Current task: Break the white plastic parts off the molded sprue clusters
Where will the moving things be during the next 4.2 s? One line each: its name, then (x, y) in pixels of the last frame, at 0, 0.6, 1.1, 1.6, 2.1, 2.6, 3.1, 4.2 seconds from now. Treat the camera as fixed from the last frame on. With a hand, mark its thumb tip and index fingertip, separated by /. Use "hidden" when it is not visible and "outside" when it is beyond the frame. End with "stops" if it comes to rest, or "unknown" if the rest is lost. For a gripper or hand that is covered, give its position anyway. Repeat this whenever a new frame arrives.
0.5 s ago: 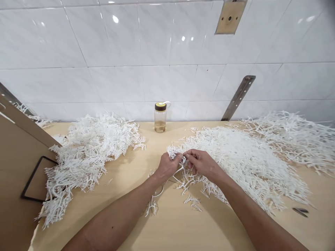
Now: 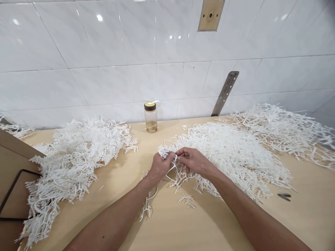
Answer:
right hand: (178, 159)/(176, 157) (178, 154)/(176, 157) (177, 154)/(175, 157) (177, 154)/(175, 158) (174, 155)/(174, 158) (183, 150)/(181, 152) (177, 153)/(173, 155) (176, 156)/(175, 160)

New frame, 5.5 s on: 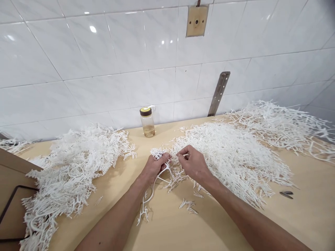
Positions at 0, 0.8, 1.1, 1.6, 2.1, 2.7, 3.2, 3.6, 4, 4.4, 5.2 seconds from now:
white branching plastic sprue cluster: (163, 172) (168, 179) (169, 177) (167, 173) (167, 173) (166, 174) (161, 171) (163, 172) stops
left hand: (170, 154)/(171, 158) (181, 164)/(176, 171) (179, 162)/(178, 163) (171, 154)/(169, 160) (173, 154)/(170, 163) (173, 155)/(170, 163) (167, 151)/(164, 160) (168, 153)/(167, 162) (170, 153)/(168, 162) stops
right hand: (180, 156)/(180, 156) (176, 159)/(175, 162) (179, 156)/(179, 160) (176, 158)/(177, 163) (178, 155)/(178, 160) (176, 159)/(177, 164) (170, 164)/(171, 169) (181, 155)/(180, 157) (171, 161)/(173, 165) (173, 162)/(172, 167) (184, 152)/(182, 157)

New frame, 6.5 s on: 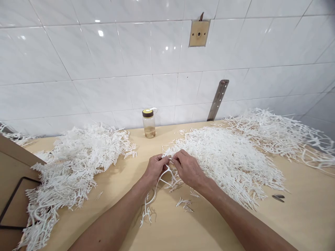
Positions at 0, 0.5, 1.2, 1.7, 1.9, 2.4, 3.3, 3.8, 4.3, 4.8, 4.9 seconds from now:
right hand: (175, 159)/(174, 163) (174, 164)/(174, 169) (180, 152)/(180, 155) (183, 152)/(182, 155) (176, 158)/(173, 158) (174, 163)/(175, 167) (182, 156)/(181, 158) (176, 155)/(174, 157) stops

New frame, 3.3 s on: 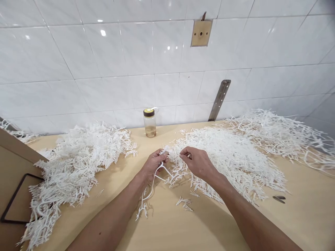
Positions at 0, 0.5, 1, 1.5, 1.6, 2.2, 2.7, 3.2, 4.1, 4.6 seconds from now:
left hand: (169, 153)/(166, 156) (172, 155)/(167, 160) (171, 154)/(169, 160) (172, 155)/(169, 163) (173, 155)/(168, 163) (176, 157)/(168, 165) (175, 156)/(168, 164) (176, 158)/(167, 165) (174, 154)/(169, 163) (174, 155)/(169, 163)
right hand: (183, 156)/(181, 158) (176, 155)/(175, 156) (176, 157)/(175, 160) (176, 157)/(175, 159) (177, 157)/(175, 159) (184, 153)/(182, 156) (176, 156)/(176, 159) (178, 156)/(177, 160) (178, 155)/(177, 154) (176, 158)/(175, 160)

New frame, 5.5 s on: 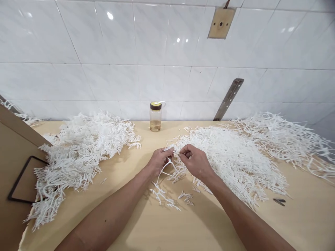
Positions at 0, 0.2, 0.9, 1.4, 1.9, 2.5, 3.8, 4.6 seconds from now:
left hand: (176, 148)/(172, 156) (176, 147)/(172, 156) (179, 150)/(174, 154) (174, 147)/(168, 154) (182, 153)/(180, 152) (185, 159)/(179, 154) (177, 147)/(171, 152) (176, 148)/(173, 152)
right hand: (182, 155)/(181, 156) (182, 154)/(181, 151) (178, 154)/(178, 158) (173, 162)/(172, 166) (192, 148)/(189, 145) (186, 152)/(184, 155) (185, 150)/(186, 155) (180, 152)/(184, 155)

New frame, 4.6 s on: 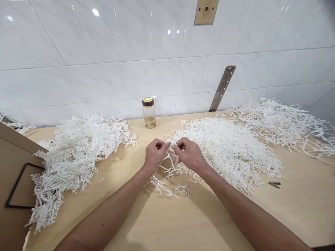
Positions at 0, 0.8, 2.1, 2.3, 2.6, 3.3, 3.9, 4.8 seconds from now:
white branching plastic sprue cluster: (169, 160) (168, 161) (166, 159) (165, 159) (165, 160) (162, 161) (162, 161) (164, 166)
right hand: (174, 146)/(177, 149) (177, 145)/(175, 144) (173, 148)/(174, 148) (171, 149)/(172, 149) (170, 152)/(172, 152) (173, 145)/(172, 146) (172, 146)/(173, 150) (173, 151)/(176, 156)

